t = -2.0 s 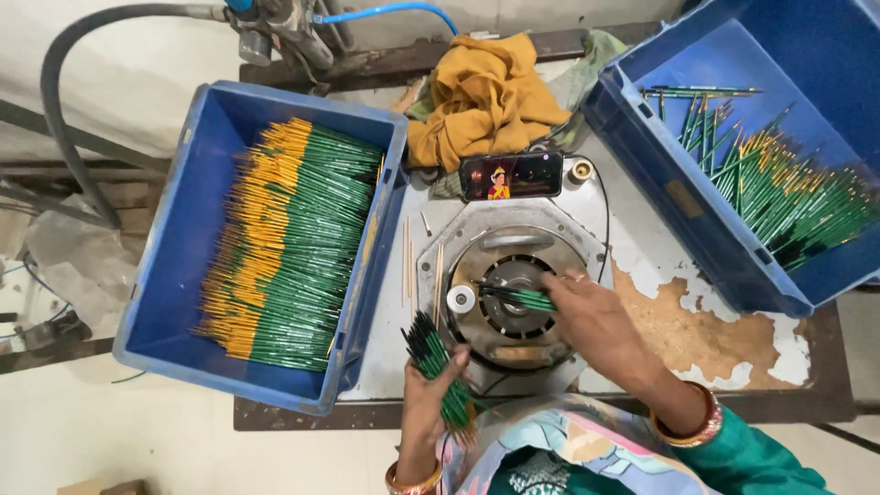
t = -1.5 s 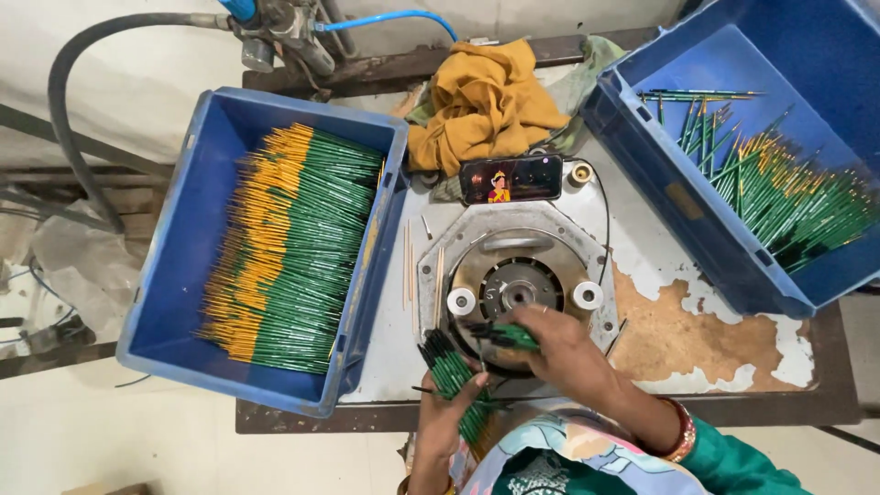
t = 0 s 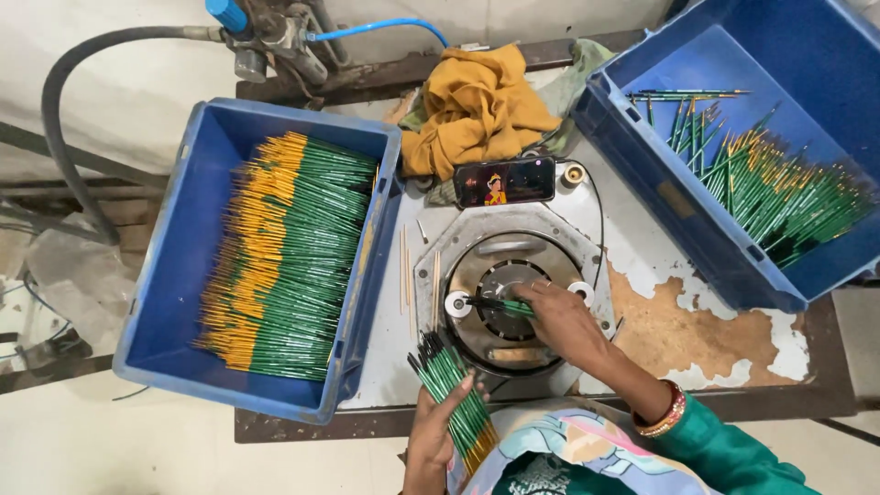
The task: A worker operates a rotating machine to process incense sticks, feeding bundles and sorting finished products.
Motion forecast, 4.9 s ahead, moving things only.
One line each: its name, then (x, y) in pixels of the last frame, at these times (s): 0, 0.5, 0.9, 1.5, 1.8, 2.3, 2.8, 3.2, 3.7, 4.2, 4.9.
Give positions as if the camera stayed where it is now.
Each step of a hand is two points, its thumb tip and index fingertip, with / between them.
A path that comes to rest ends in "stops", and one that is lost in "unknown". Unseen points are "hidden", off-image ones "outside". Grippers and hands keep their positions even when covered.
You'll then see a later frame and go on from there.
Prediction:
bundle of green and yellow sticks: (455, 397) (453, 390) (456, 399) (453, 395) (464, 389) (455, 375) (456, 391) (466, 400) (464, 391) (455, 399) (457, 400)
small bunch of green sticks: (520, 307) (523, 308) (520, 330) (516, 310) (509, 356) (549, 308) (524, 335) (522, 308) (503, 363) (520, 315) (515, 317)
left hand: (470, 386)/(454, 374) (468, 370)/(464, 358) (477, 385)/(469, 371) (467, 383)/(463, 369) (492, 391)/(488, 380) (483, 366)/(483, 355) (479, 382)/(467, 365) (471, 376)/(472, 368) (492, 390)/(487, 376) (469, 381)/(465, 374) (466, 377)/(464, 365)
right hand: (532, 320)/(513, 292) (554, 317)/(533, 282) (514, 337)/(504, 317) (541, 317)/(518, 288) (499, 369)/(497, 344) (547, 321)/(544, 291) (513, 347)/(501, 321) (544, 311)/(525, 282) (508, 372)/(497, 346) (539, 321)/(519, 290) (540, 321)/(524, 291)

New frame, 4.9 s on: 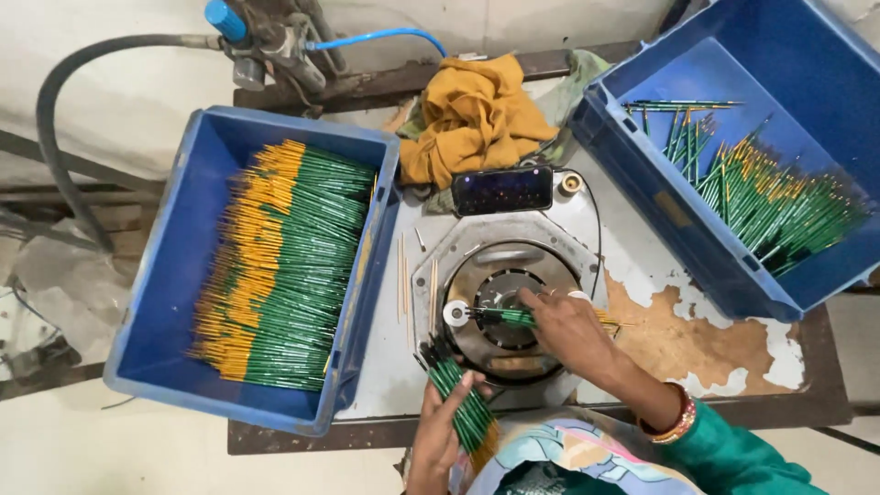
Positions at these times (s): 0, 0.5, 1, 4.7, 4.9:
bundle of green and yellow sticks: (458, 399) (462, 381) (463, 396) hidden hidden
small bunch of green sticks: (518, 318) (506, 369) (516, 313) hidden hidden
thick bundle of green and yellow sticks: hidden hidden hidden (257, 272) (394, 312)
left hand: (468, 377)/(465, 364) (489, 383)/(485, 371) (481, 381)/(473, 361) (270, 254)/(263, 240) (396, 297)/(385, 266)
right hand: (544, 322)/(528, 292) (511, 379)/(503, 361) (536, 317)/(521, 283) (644, 244)/(649, 235) (480, 328)/(478, 291)

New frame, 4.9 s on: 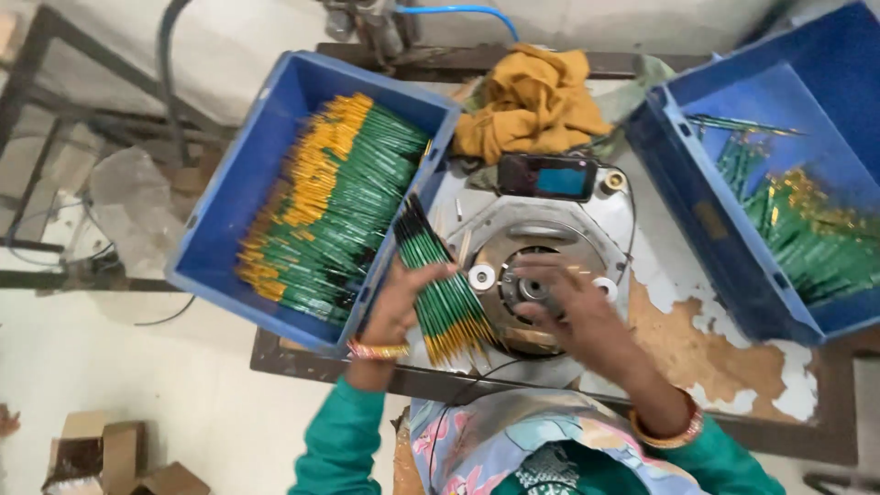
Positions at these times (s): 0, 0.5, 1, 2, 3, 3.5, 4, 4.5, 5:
thick bundle of green and yellow sticks: (439, 286) (495, 413) (446, 365) (470, 383) (465, 396) (491, 382) (476, 400) (479, 379) (482, 376)
small bunch of green sticks: hidden hidden (587, 273) (580, 331) (554, 307) (529, 366) (552, 319) (561, 302) (536, 351)
left hand: (444, 271)/(436, 244) (504, 403)/(503, 363) (458, 354)/(447, 332) (496, 380)/(479, 342) (472, 362)/(470, 355) (514, 378)/(505, 344) (485, 375)/(473, 353) (495, 365)/(488, 350) (505, 375)/(495, 347)
right hand: (524, 305)/(529, 270) (459, 357)/(454, 339) (591, 284)/(584, 285) (562, 343)/(564, 329) (566, 320)/(561, 292) (538, 367)/(532, 344) (562, 319)/(548, 297) (572, 326)/(569, 310) (544, 348)/(531, 326)

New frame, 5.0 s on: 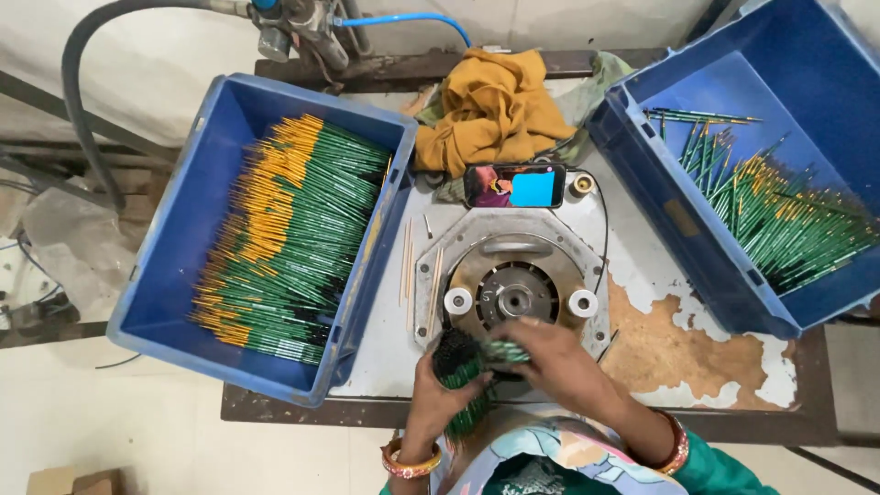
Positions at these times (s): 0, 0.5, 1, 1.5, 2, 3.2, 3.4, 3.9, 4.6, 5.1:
thick bundle of green and yellow sticks: (461, 381) (454, 395) (467, 392) (446, 394) (461, 379) (460, 405) (454, 404) (457, 373) (462, 388) (451, 397)
small bunch of green sticks: (512, 352) (518, 304) (526, 338) (529, 297) (499, 361) (527, 312) (517, 315) (562, 307) (511, 356) (520, 311)
left hand: (483, 377)/(470, 349) (473, 385)/(464, 361) (497, 386)/(489, 350) (451, 362)/(450, 353) (490, 381)/(480, 355) (470, 373)/(460, 358) (461, 382)/(448, 359) (480, 371)/(468, 348) (491, 381)/(482, 351) (462, 377)/(452, 359)
right hand: (519, 347)/(504, 327) (540, 316)/(527, 290) (518, 360)/(508, 334) (553, 316)/(541, 290) (520, 354)/(499, 329) (552, 317)/(533, 286) (543, 317)/(525, 290) (552, 341)/(535, 308) (521, 369)/(513, 345) (537, 322)/(516, 291)

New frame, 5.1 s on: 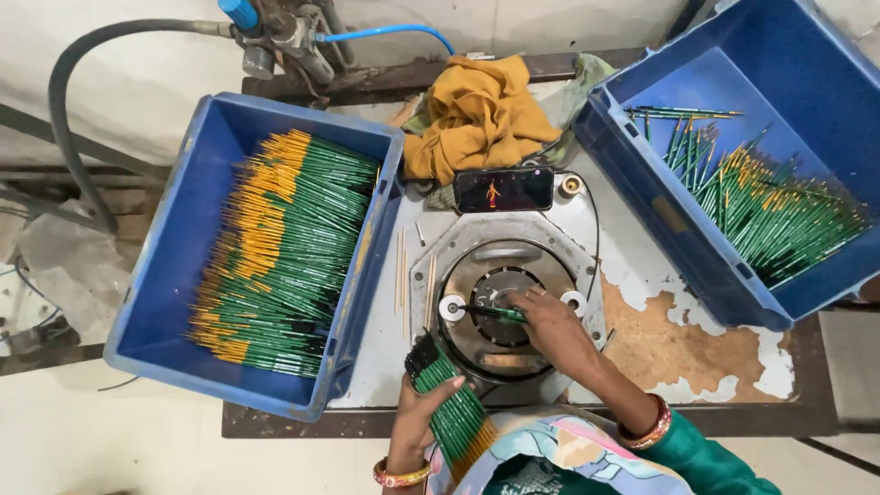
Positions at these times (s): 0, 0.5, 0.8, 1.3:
left hand: (458, 383)/(449, 365) (471, 369)/(462, 355) (463, 379)/(457, 362) (469, 378)/(462, 362)
right hand: (530, 325)/(508, 295) (545, 325)/(531, 288) (526, 322)/(507, 300) (549, 319)/(530, 287)

